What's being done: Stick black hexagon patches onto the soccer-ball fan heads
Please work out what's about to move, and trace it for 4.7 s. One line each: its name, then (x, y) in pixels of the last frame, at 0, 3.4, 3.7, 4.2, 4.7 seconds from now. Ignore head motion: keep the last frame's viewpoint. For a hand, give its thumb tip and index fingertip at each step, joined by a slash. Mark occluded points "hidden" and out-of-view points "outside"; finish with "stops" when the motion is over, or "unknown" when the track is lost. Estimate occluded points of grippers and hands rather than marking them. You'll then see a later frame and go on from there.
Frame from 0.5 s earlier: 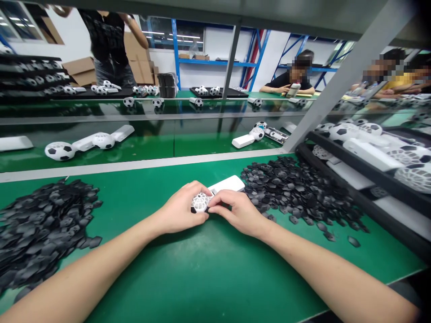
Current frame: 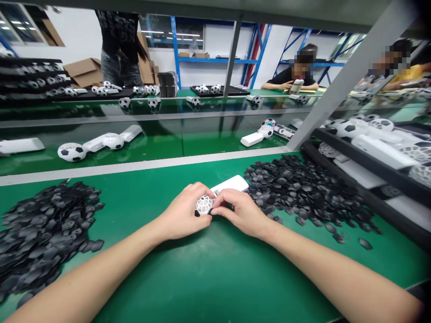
white soccer-ball handheld fan: (215, 196) (209, 136) stops
white soccer-ball handheld fan: (120, 138) (181, 200) (206, 200) (210, 203) (218, 202)
left hand: (208, 215)/(216, 201) (206, 216)/(193, 192) (212, 213)/(202, 186) (220, 219)/(214, 192) (220, 214)/(215, 191)

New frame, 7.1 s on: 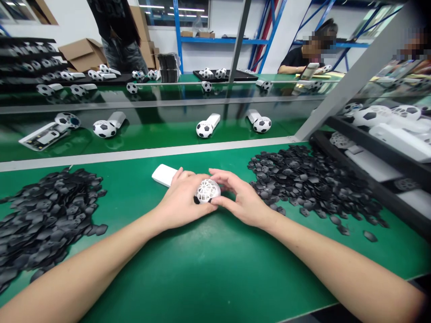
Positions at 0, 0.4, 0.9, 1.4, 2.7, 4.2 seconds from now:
left hand: (217, 205)/(215, 182) (218, 211)/(212, 178) (204, 209)/(217, 183) (211, 211)/(219, 184) (214, 208)/(222, 190) (213, 208)/(220, 188)
right hand: (212, 200)/(209, 181) (239, 180)/(239, 179) (243, 184)/(239, 187) (229, 191)/(227, 193) (216, 206)/(221, 206) (215, 201)/(222, 197)

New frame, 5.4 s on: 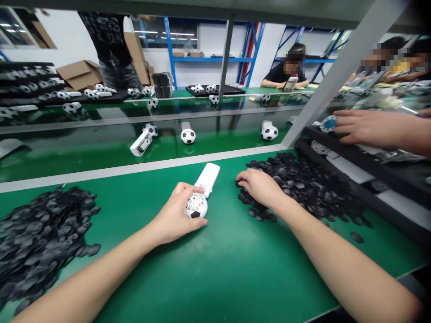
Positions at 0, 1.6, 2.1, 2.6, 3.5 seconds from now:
white soccer-ball handheld fan: (201, 197) (208, 201) (208, 200) (210, 199) (203, 197)
left hand: (203, 221)/(204, 194) (200, 230)/(209, 198) (207, 228)/(209, 197) (207, 224)/(208, 199) (204, 213)/(208, 197)
right hand: (240, 181)/(236, 182) (213, 217)/(210, 216) unknown

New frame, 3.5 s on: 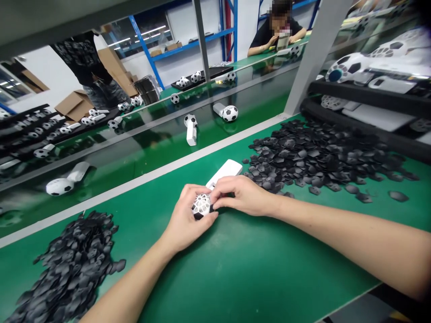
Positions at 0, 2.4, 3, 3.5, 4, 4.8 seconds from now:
white soccer-ball handheld fan: (209, 196) (220, 124) stops
white soccer-ball handheld fan: (67, 182) (160, 182) (195, 200) (209, 195) (209, 197) (205, 205)
left hand: (213, 211)/(213, 194) (148, 195)/(146, 183) (199, 206)/(189, 174) (217, 209)/(208, 178) (220, 206)/(210, 181) (222, 219)/(213, 189)
right hand: (214, 205)/(212, 206) (240, 173)/(238, 176) (238, 177)/(235, 179) (219, 208)/(219, 210) (214, 208)/(214, 190) (246, 165)/(245, 169)

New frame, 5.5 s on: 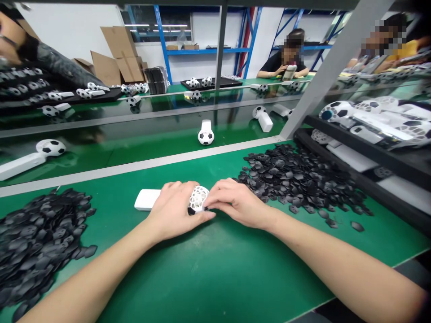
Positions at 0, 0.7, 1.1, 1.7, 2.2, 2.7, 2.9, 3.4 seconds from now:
white soccer-ball handheld fan: (193, 199) (194, 200) (194, 199) (195, 198) (197, 196) (197, 196) (200, 194) (201, 195)
left hand: (214, 213)/(201, 192) (210, 213)/(206, 190) (202, 218)/(209, 192) (204, 223)/(211, 190) (204, 215)/(212, 186) (204, 217)/(207, 193) (200, 217)/(204, 190) (191, 216)/(204, 192)
right hand: (210, 205)/(204, 210) (234, 169)/(234, 170) (245, 165)/(243, 168) (212, 210)/(203, 216) (204, 210)/(210, 202) (235, 174)/(235, 178) (240, 172)/(235, 174) (211, 204)/(206, 208)

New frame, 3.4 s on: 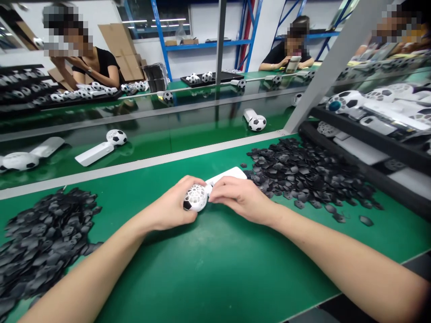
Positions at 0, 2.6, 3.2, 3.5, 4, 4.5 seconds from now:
white soccer-ball handheld fan: (205, 191) (231, 120) stops
white soccer-ball handheld fan: (30, 156) (115, 156) (188, 181) (200, 194) (206, 195) (204, 194)
left hand: (194, 212)/(208, 188) (124, 166)/(119, 151) (186, 192)/(179, 188) (208, 201)/(199, 178) (212, 204)/(204, 176) (212, 210)/(205, 177)
right hand: (215, 200)/(209, 204) (241, 182)/(237, 181) (245, 182)/(241, 182) (247, 184)/(243, 184) (228, 185)/(221, 188) (211, 207)/(203, 212)

